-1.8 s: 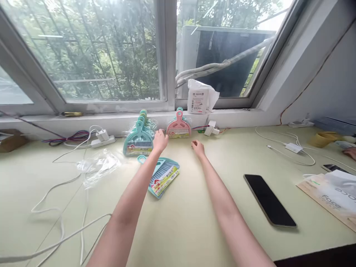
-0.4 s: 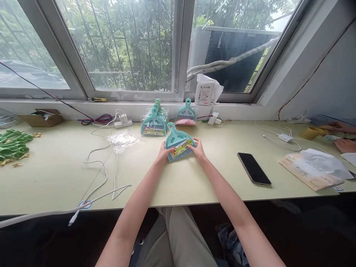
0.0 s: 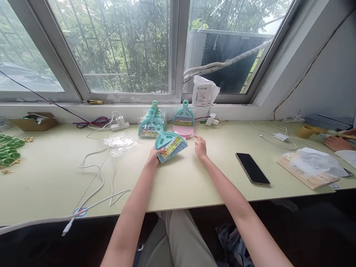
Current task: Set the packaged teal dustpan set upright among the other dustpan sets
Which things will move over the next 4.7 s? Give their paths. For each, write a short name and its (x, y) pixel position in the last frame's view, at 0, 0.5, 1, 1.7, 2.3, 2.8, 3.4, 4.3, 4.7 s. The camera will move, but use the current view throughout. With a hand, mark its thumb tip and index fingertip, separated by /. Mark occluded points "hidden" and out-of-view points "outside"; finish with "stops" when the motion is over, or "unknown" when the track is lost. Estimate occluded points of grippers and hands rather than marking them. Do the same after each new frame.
teal dustpan and brush set: (169, 145) (161, 143) (161, 143) (163, 146) (165, 146) (165, 146) (165, 146) (175, 144) (174, 146)
pink dustpan and brush set: (184, 131) (183, 131) (182, 130) (182, 117) (182, 118) stops
left hand: (166, 150)/(164, 143) (159, 147)/(155, 142) (158, 146)/(155, 141) (161, 146)/(156, 142) (162, 146)/(158, 142) (162, 146)/(158, 142) (162, 146)/(157, 142) (173, 149)/(168, 142) (171, 151)/(166, 146)
right hand: (195, 141)/(194, 136) (184, 141)/(179, 144) (185, 139)/(182, 142) (184, 111)/(183, 104) (185, 119)/(187, 110) (185, 132)/(181, 130) (185, 129)/(181, 124) (178, 150)/(181, 148) (179, 153)/(181, 150)

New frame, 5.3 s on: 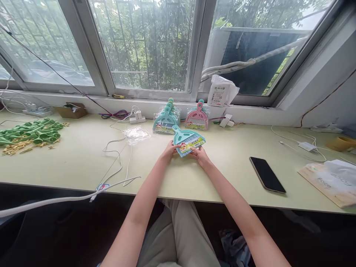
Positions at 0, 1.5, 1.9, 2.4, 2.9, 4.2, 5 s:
teal dustpan and brush set: (187, 141) (176, 135) (176, 136) (177, 136) (182, 138) (191, 143) (203, 133)
left hand: (183, 146)/(179, 141) (173, 139)/(168, 137) (173, 139)/(168, 137) (173, 139)/(168, 137) (179, 143)/(173, 139) (157, 144)/(154, 140) (159, 139)/(159, 141)
right hand: (191, 148)/(194, 144) (193, 128)/(196, 125) (197, 127)/(196, 123) (197, 126)/(196, 123) (190, 139)/(190, 139) (195, 147)/(198, 144) (205, 135)/(209, 135)

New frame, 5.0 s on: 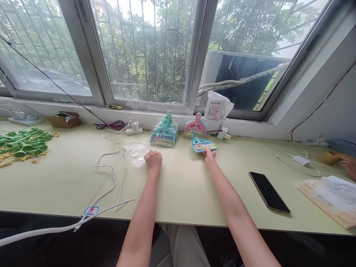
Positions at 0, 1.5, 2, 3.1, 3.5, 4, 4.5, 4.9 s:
teal dustpan and brush set: (202, 145) (195, 158) (190, 159) (195, 151) (197, 149) (191, 152) stops
clear plastic bag: (137, 153) (158, 151) (168, 146) (191, 148) (194, 146) (189, 148) stops
left hand: (158, 152)/(157, 154) (167, 158)/(172, 148) (174, 158)/(181, 147) (188, 155)/(190, 152) (190, 155)/(184, 149) (188, 162)/(191, 155) (187, 162)/(188, 160) (189, 160)/(192, 157)
right hand: (205, 148)/(208, 148) (202, 160)/(202, 155) (195, 161)/(198, 158) (199, 157)/(200, 155) (202, 156)/(203, 154) (194, 159)/(196, 157) stops

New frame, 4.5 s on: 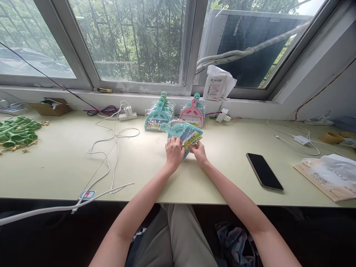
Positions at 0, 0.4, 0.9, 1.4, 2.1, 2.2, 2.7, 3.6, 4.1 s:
teal dustpan and brush set: (185, 136) (185, 135) (185, 137) (185, 137) (183, 138) (183, 138) (183, 138) (191, 134) (192, 133)
clear plastic bag: (183, 133) (182, 133) (182, 134) (182, 135) (180, 136) (180, 136) (181, 137) (189, 133) (192, 133)
left hand: (181, 146)/(183, 144) (183, 144)/(186, 141) (183, 146)/(188, 138) (183, 149)/(189, 137) (187, 148)/(193, 137) (187, 148)/(190, 137) (183, 147)/(187, 138) (178, 136)/(158, 130) (188, 140)/(188, 136)
right hand: (187, 144)/(190, 141) (187, 144)/(190, 141) (188, 144)/(190, 140) (189, 144)/(190, 140) (189, 144)/(189, 140) (189, 144)/(189, 141) (189, 144)/(189, 140) (196, 140)/(197, 137) (196, 139)/(198, 137)

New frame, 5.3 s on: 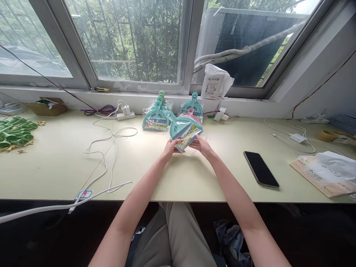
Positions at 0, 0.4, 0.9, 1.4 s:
teal dustpan and brush set: (185, 132) (179, 134) (183, 139) (191, 133)
clear plastic bag: (185, 132) (179, 134) (183, 139) (191, 133)
left hand: (181, 140)/(182, 139) (171, 140)/(174, 137) (179, 145)/(181, 145) (181, 143)/(178, 142)
right hand: (195, 135)/(191, 137) (195, 139)/(193, 136) (193, 143)/(196, 133) (199, 140)/(202, 134)

